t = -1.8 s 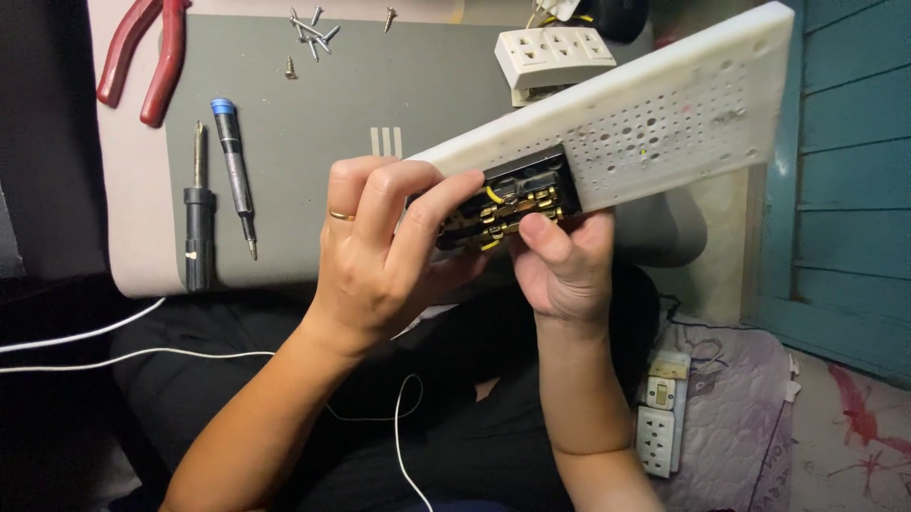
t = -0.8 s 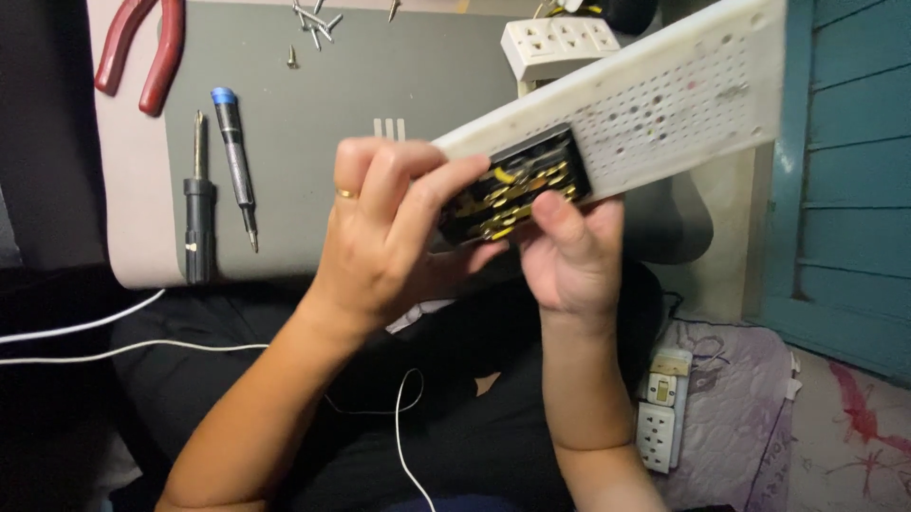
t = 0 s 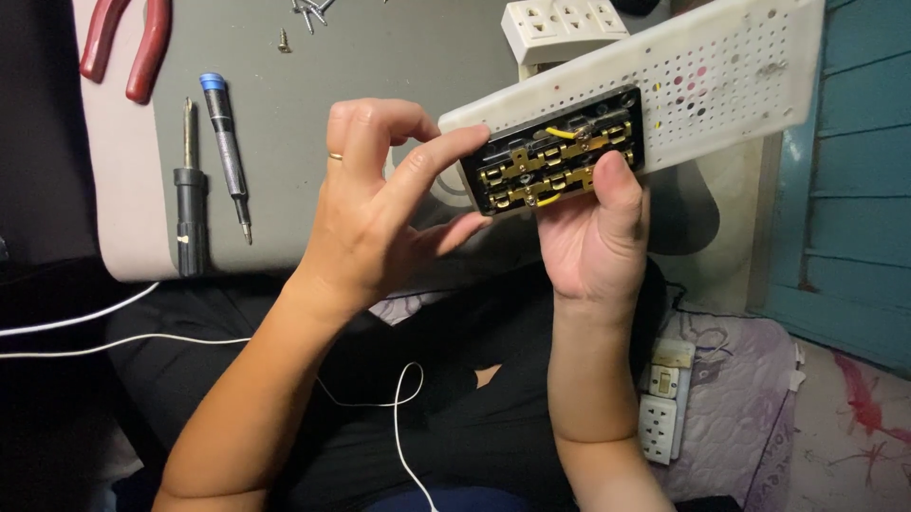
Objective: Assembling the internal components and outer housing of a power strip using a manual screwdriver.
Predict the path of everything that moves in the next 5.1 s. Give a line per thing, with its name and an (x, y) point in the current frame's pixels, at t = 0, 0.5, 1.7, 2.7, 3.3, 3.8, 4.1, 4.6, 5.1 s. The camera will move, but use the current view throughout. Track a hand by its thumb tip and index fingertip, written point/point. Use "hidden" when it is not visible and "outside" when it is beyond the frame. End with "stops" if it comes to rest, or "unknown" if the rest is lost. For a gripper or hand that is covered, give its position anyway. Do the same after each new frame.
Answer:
white perforated mounting board: (636, 105) (632, 106) (608, 94) (598, 89) (584, 92) (580, 94) (584, 91) (587, 93) (597, 98)
black socket base with brass contacts: (554, 151) (548, 152) (528, 144) (529, 142) (516, 145) (512, 146) (514, 144) (516, 145) (528, 141)
blue-capped precision screwdriver: (226, 151) (226, 151) (226, 151) (226, 151) (154, 36) outside outside (187, 3) (179, 51)
small silver screw: hidden hidden hidden hidden hidden hidden hidden (305, 44) (318, 88)
left hand: (487, 209)/(474, 127) (484, 214)/(467, 128) (328, 132)/(337, 100) (258, 143)/(201, 145) (173, 25)/(150, 20) (252, 5)/outside (253, 4)/outside (224, 1)/outside (221, 51)/(175, 31)
right hand: (606, 159)/(601, 91) (603, 159)/(597, 94) (560, 145)/(591, 80) (560, 141)/(590, 61) (548, 141)/(576, 64) (546, 141)/(572, 68) (548, 138)/(573, 64) (551, 139)/(577, 65) (572, 134)/(583, 71)

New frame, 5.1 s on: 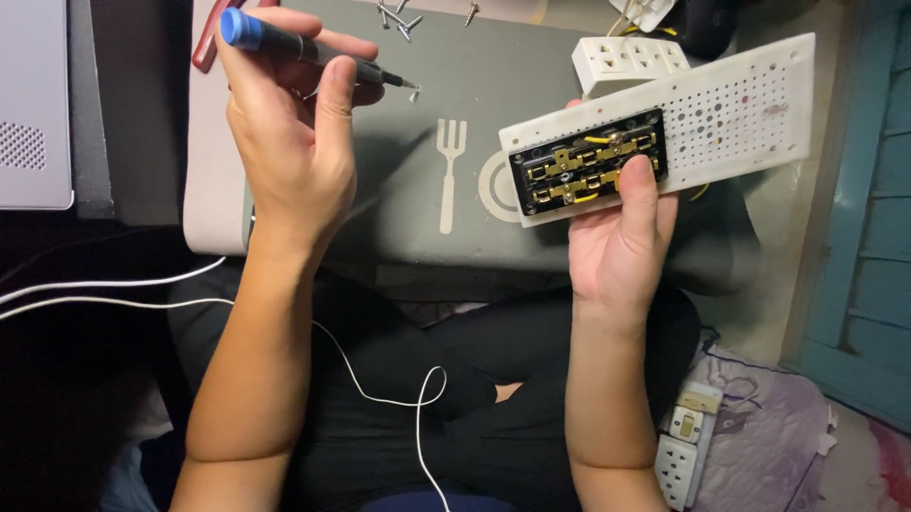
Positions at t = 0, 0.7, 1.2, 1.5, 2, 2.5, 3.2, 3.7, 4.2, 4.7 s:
white perforated mounting board: (662, 131) (658, 134) (662, 143) (657, 144) (651, 147) (657, 145) (694, 149) (715, 156) stops
black socket base with brass contacts: (588, 164) (585, 162) (594, 161) (589, 162) (588, 163) (595, 162) (617, 160) stops
blue-capped precision screwdriver: (313, 53) (365, 100) (437, 154) (447, 157) (447, 152) (375, 74) (356, 137) stops
black-handled screwdriver: (269, 182) (269, 182) (269, 182) (269, 182) (269, 182) (269, 182) (270, 155) (484, 212) (474, 205) (469, 203)
small silver screw: (414, 95) (479, 146) (539, 198) (539, 203) (536, 199) (539, 203) (548, 194) (546, 190) stops
left hand: (340, 55)/(306, 35) (398, 111)/(367, 80) (463, 171)/(442, 138) (477, 178)/(458, 143) (474, 170)/(457, 138) (399, 115)/(379, 83) (278, 169)/(240, 160) (482, 223)/(489, 202) (472, 218)/(476, 196) (467, 216)/(473, 194)
right hand: (634, 161)/(649, 104) (633, 163)/(647, 110) (648, 162)/(651, 114) (643, 162)/(643, 116) (644, 161)/(637, 117) (653, 161)/(650, 114) (662, 167)/(704, 128) (650, 169)/(721, 137) stops

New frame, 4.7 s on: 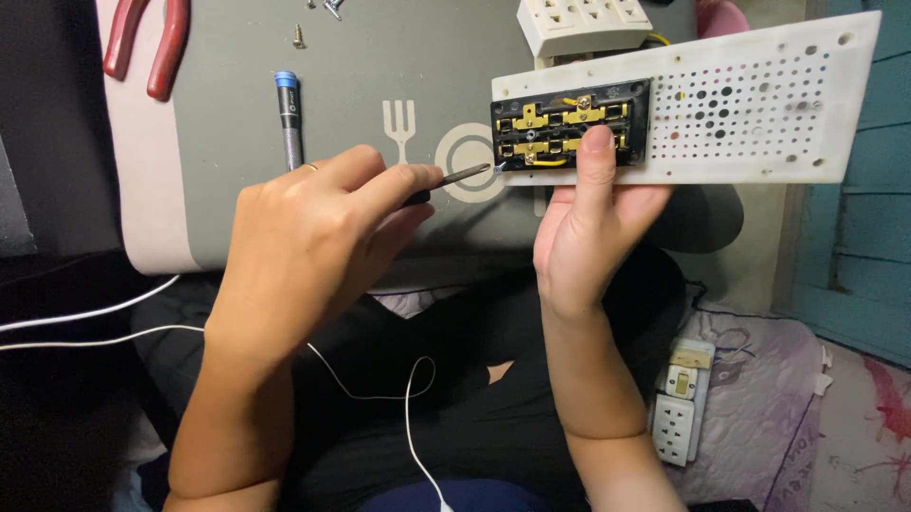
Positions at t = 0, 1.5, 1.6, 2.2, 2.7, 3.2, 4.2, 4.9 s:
white perforated mounting board: (673, 112) (665, 115) (668, 116) (665, 112) (639, 104) (635, 102) (642, 104) (646, 110)
black socket base with brass contacts: (568, 127) (552, 132) (554, 133) (552, 131) (540, 134) stops
left hand: (421, 208)/(423, 183) (434, 202)/(427, 201) (435, 209)/(428, 186) (426, 192)/(407, 204) (420, 202)/(384, 193) (416, 213)/(399, 196) (424, 215)/(404, 203) (420, 225)/(431, 197)
right hand: (600, 134)/(679, 95) (572, 145)/(657, 111) (574, 144)/(659, 112) (567, 141)/(652, 106) (541, 139)/(614, 101) (537, 139)/(600, 103) (541, 142)/(606, 104) (540, 147)/(610, 106)

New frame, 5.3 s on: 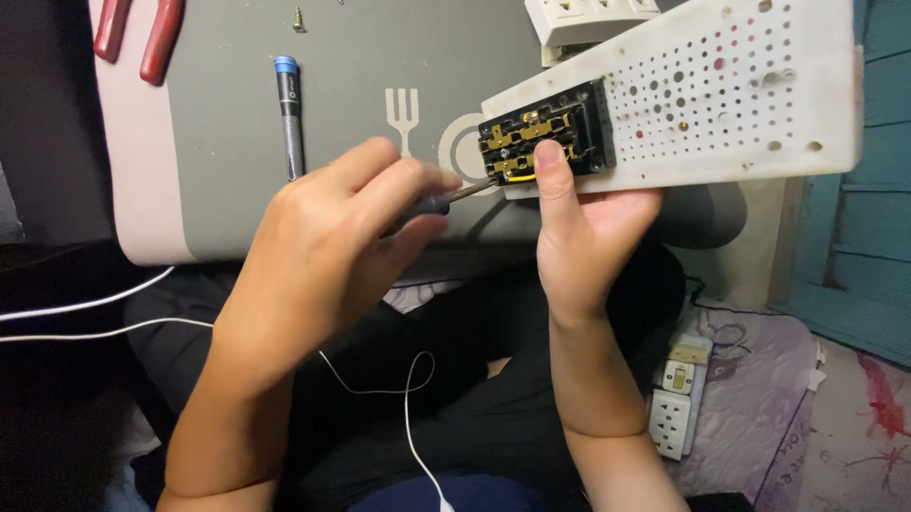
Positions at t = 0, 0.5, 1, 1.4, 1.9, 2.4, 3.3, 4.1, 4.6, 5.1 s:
white perforated mounting board: (655, 104) (652, 109) (659, 107) (657, 107) (656, 110) (653, 115) (673, 89) (620, 91) (587, 100) (583, 100)
black socket base with brass contacts: (545, 134) (547, 133) (548, 134) (546, 135) (544, 137) (541, 141) (567, 131) (528, 176) (512, 190) (508, 192)
black-handled screwdriver: (427, 208) (428, 205) (435, 200) (436, 201) (436, 202) (428, 199) (387, 217) (189, 55) outside outside
left hand: (434, 223)/(437, 189) (440, 221)/(430, 192) (442, 209)/(432, 198) (439, 212)/(435, 201) (442, 204)/(439, 196) (436, 207)/(401, 214) (412, 235)/(412, 195) (226, 47)/(220, 41) (328, 6)/outside outside
right hand: (547, 143)/(622, 99) (543, 146)/(626, 102) (546, 145)/(635, 99) (544, 148)/(634, 103) (544, 149)/(627, 103) (540, 151)/(624, 109) (597, 136)/(660, 57) (559, 165)/(599, 69) (536, 169)/(557, 93) (527, 179)/(565, 93)

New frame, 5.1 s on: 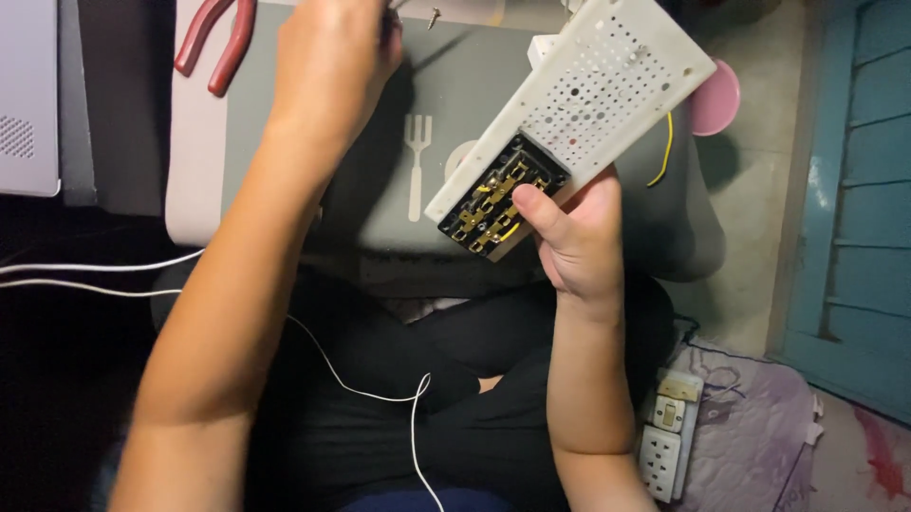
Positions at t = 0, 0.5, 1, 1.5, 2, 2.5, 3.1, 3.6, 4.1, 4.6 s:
white perforated mounting board: (569, 122) (518, 132) (509, 131) (515, 132) (521, 136) (594, 124) (595, 128) (588, 126) stops
black socket base with brass contacts: (503, 196) (470, 204) (456, 203) (465, 203) (470, 201) (519, 183) stops
black-handled screwdriver: (389, 17) (387, 142) (398, 153) (404, 149) (413, 151) (416, 150) (432, 158) (431, 161) (414, 165) (417, 160)
small silver screw: hidden hidden hidden hidden hidden (523, 138) (519, 137) (510, 142) (503, 144) (504, 136)
left hand: (379, 35)/(375, 21) (443, 160)/(438, 151) (455, 165)/(434, 159) (450, 145)/(441, 151) (446, 147)/(439, 149) (427, 170)/(434, 121) (440, 167)/(442, 151) (424, 165)/(448, 155) (423, 161)/(410, 145) (424, 165)/(420, 157)
right hand: (519, 185)/(556, 117) (476, 193)/(494, 131) (456, 200)/(484, 134) (469, 194)/(501, 127) (466, 197)/(512, 135) (518, 175)/(594, 121) (515, 180)/(599, 127) (506, 190)/(596, 141) (502, 193)/(585, 148) (504, 193)/(586, 145)

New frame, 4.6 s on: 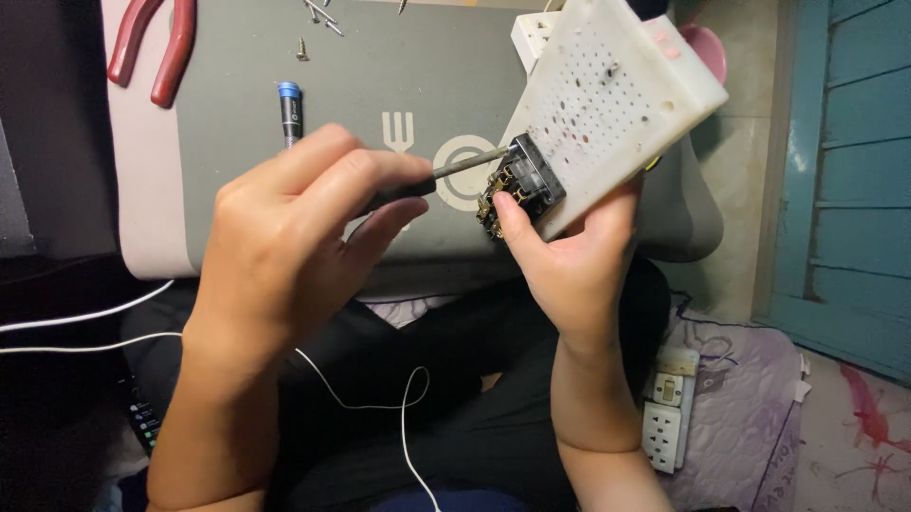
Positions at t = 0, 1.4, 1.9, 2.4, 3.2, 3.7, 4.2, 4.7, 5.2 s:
white perforated mounting board: (587, 121) (577, 123) (581, 126) (577, 125) (573, 126) stops
left hand: (422, 187)/(417, 178) (423, 198)/(426, 165) (428, 199)/(426, 177) (424, 200)/(424, 169) (420, 199)/(425, 166) (421, 204)/(424, 161) (423, 208)/(427, 164) (430, 207)/(428, 161) (426, 200)/(426, 165)
right hand: (503, 198)/(590, 143) (503, 198)/(579, 154) (505, 198)/(581, 155) (504, 196)/(575, 156) (501, 197)/(566, 159) (496, 200)/(567, 161) (498, 199)/(571, 153) (500, 200)/(574, 147) (496, 201)/(569, 152)

